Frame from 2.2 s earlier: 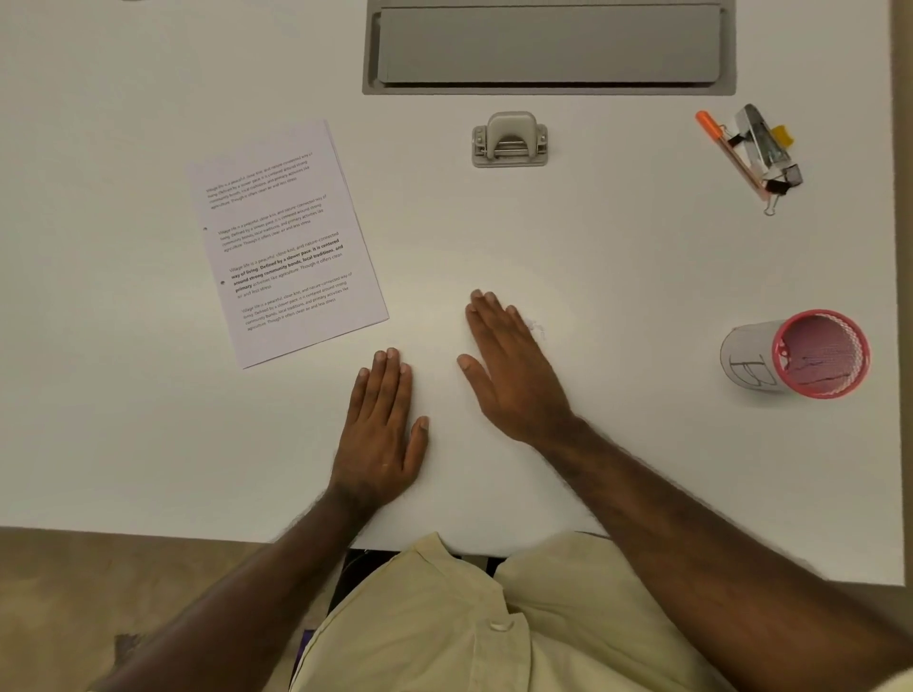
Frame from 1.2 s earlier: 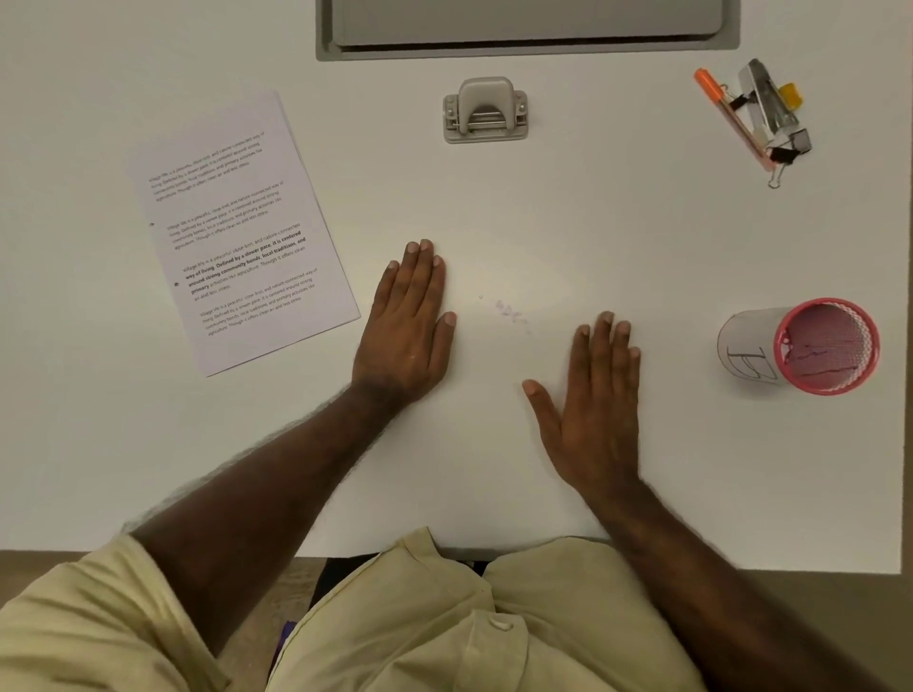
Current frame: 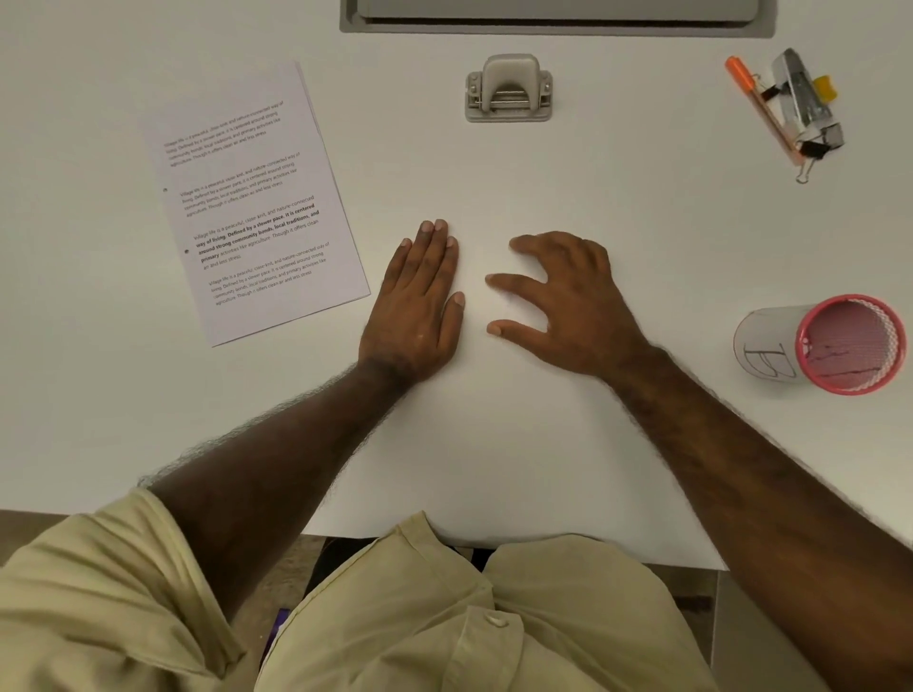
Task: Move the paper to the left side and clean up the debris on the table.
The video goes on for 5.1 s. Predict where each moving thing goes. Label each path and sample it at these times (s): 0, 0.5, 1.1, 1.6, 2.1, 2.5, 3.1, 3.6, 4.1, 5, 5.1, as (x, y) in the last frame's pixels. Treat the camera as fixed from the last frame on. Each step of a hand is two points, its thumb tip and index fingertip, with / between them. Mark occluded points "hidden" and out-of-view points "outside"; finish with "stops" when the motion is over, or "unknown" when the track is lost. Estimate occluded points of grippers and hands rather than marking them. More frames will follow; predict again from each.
pinch of tiny paper scraps: (507, 291) (511, 296) hidden hidden (555, 270) (697, 260) outside (895, 340) hidden hidden hidden
left hand: (452, 289)/(445, 235) (454, 291)/(445, 234) (454, 290)/(444, 235) (454, 291)/(443, 235) (454, 292)/(445, 235) (458, 305)/(463, 259) (478, 329)/(470, 279) stops
right hand: (493, 320)/(500, 273) (526, 310)/(535, 277) (530, 331)/(509, 325) (535, 331)/(514, 333) (562, 264)/(572, 247) (691, 264)/(715, 244) outside (905, 352)/outside outside/(908, 335) (513, 243)/(537, 191) (505, 264)/(525, 212)

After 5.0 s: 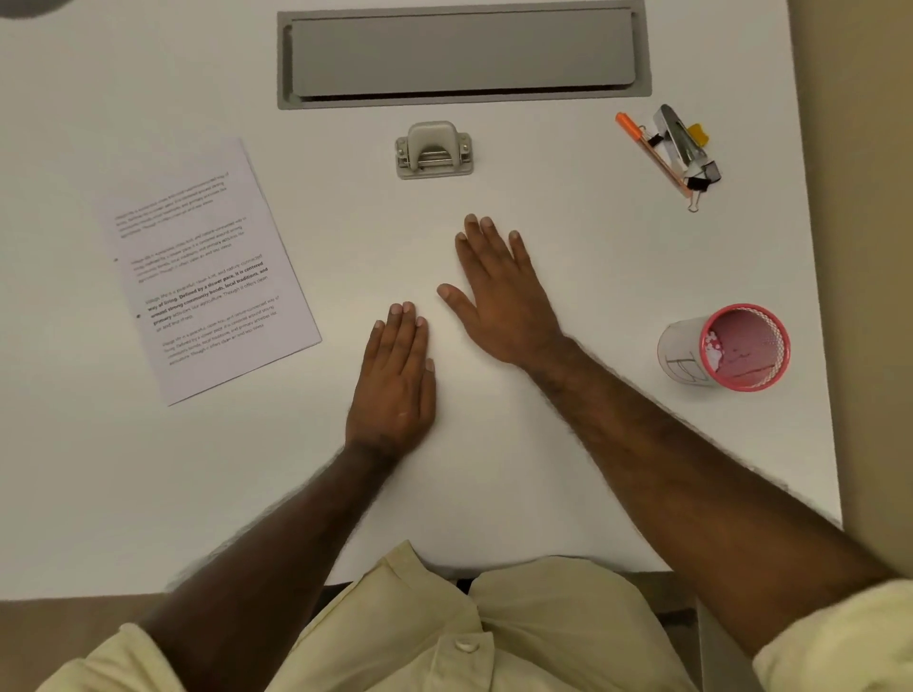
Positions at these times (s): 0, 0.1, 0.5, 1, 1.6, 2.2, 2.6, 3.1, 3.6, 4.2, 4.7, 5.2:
right hand: (448, 283)/(466, 235) (442, 303)/(458, 255) (474, 400)/(483, 336) (468, 323)/(522, 258) (496, 332)/(563, 278) (449, 284)/(481, 220) (458, 385)/(477, 316) (449, 384)/(496, 316) (472, 346)/(485, 311) (457, 338)/(456, 343) (484, 362)/(480, 362) (525, 312)/(516, 330)

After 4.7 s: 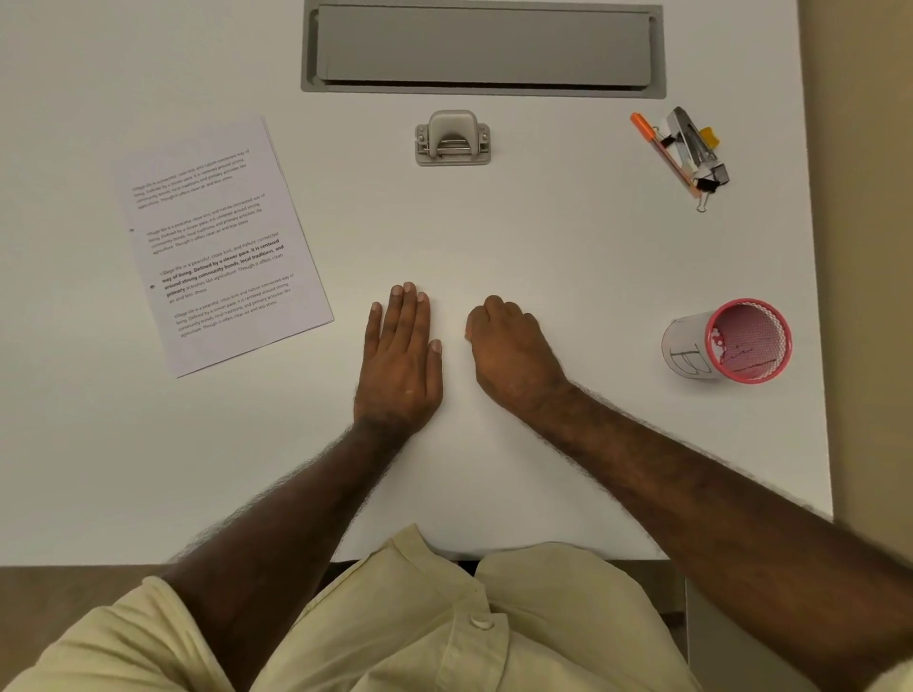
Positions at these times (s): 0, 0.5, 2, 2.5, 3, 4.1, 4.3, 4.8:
right hand: (493, 348)/(489, 348) (539, 297)/(529, 314) (751, 355)/(751, 354) (664, 414)/(668, 414) (664, 408)/(658, 413) (736, 293)/(724, 295) (786, 311)/(771, 312) (801, 329)/(788, 324)

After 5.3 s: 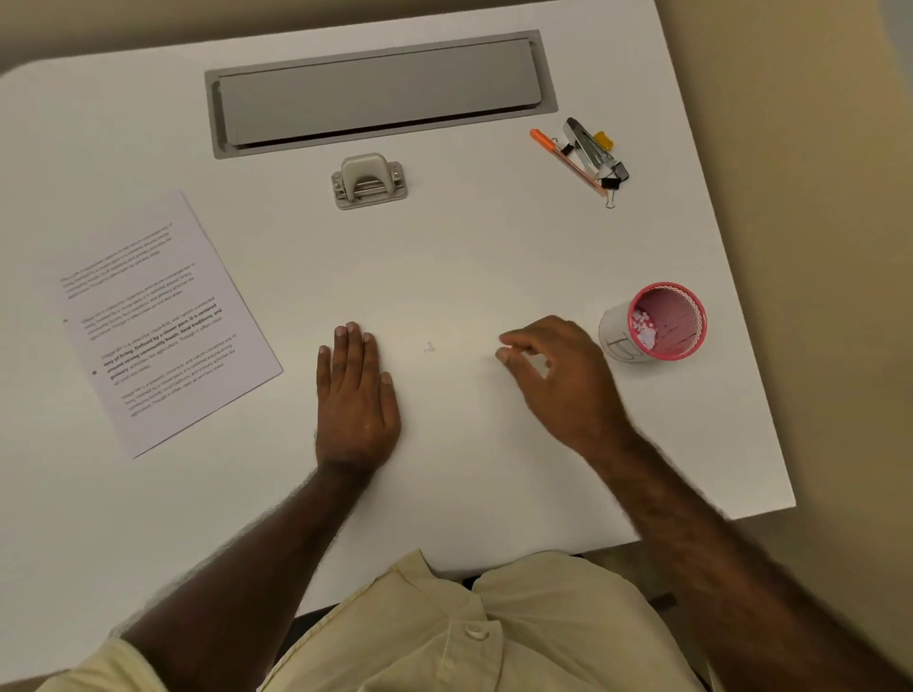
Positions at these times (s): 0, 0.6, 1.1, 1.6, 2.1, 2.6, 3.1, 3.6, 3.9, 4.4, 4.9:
pinch of tiny paper scraps: (429, 347) (427, 345) (429, 355) (530, 318) (679, 302) hidden hidden hidden hidden hidden hidden
right hand: (507, 351)/(508, 345) (427, 348)/(433, 344) (445, 365)/(447, 366) (551, 321)/(540, 329) (695, 295)/(685, 307) (703, 311)/(691, 300) (681, 284)/(688, 278) (497, 329)/(497, 332) (489, 330)/(492, 332) (516, 346)/(509, 347) (678, 306)/(671, 307)

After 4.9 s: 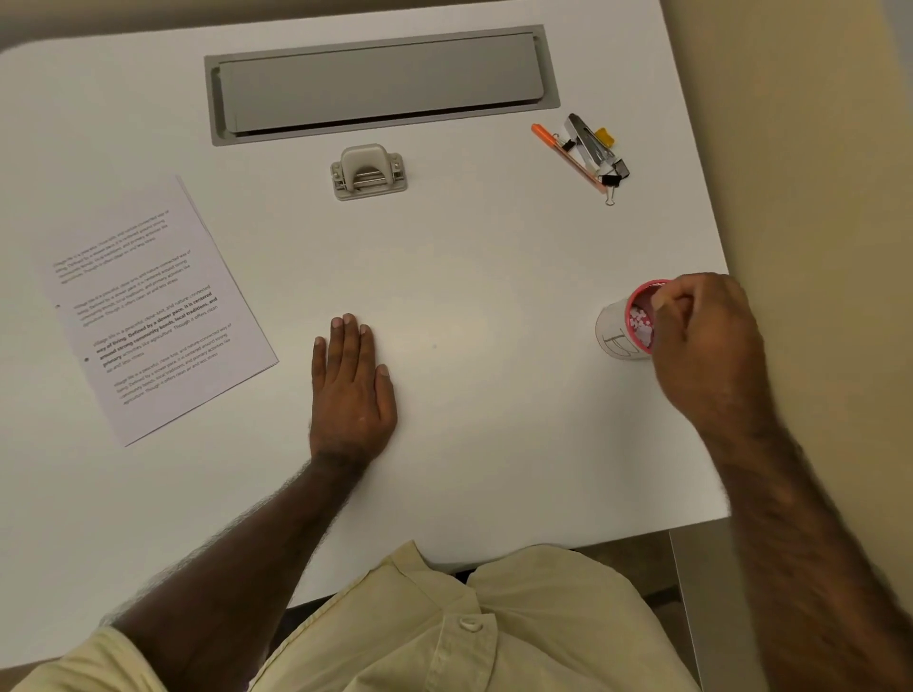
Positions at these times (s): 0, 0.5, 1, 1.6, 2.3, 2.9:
right hand: (675, 302)/(668, 304) (675, 303)/(675, 303) (441, 347)/(442, 343) (446, 345)/(441, 352) (617, 308)/(605, 308) (678, 316)/(682, 316)

